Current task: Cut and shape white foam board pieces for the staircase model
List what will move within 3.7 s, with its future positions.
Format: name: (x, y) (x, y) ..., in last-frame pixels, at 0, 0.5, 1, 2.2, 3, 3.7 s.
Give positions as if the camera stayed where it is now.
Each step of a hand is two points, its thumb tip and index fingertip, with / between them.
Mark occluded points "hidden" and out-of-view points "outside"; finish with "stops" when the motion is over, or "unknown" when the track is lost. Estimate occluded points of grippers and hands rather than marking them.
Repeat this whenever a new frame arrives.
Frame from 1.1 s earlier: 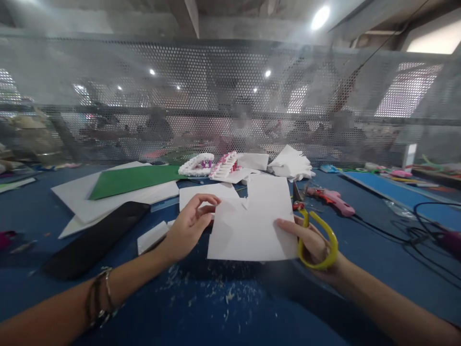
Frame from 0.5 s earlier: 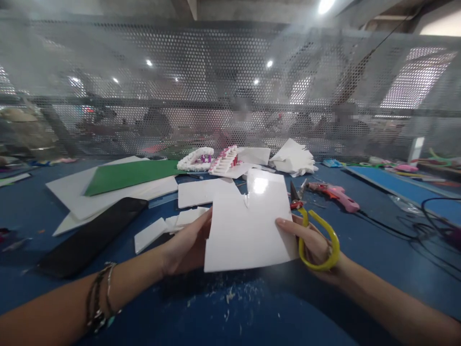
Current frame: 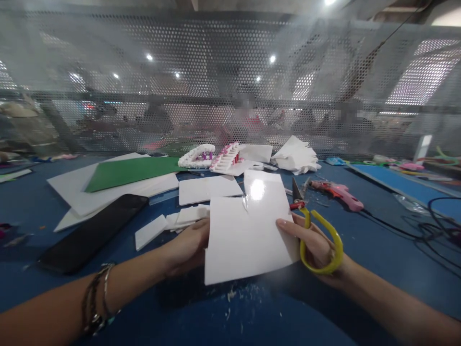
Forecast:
large notched white foam board: (251, 231) (261, 210) (255, 227) (258, 224) (241, 174) (251, 175)
yellow and red handled scissors: (311, 227) (320, 222) (311, 229) (314, 229) (311, 217) (295, 258)
small white foam rectangle: hidden (211, 206) (224, 205) (229, 215) (207, 184) (216, 190)
left hand: (235, 223)/(234, 233) (212, 197)/(218, 196) (220, 204)/(222, 194) (224, 216)/(229, 201) (204, 189)/(209, 189) (213, 196)/(219, 194)
right hand: (276, 219)/(269, 213) (283, 210)/(280, 206) (274, 219)/(269, 212) (276, 219)/(268, 210) (286, 215)/(285, 221) (269, 273)/(270, 254)

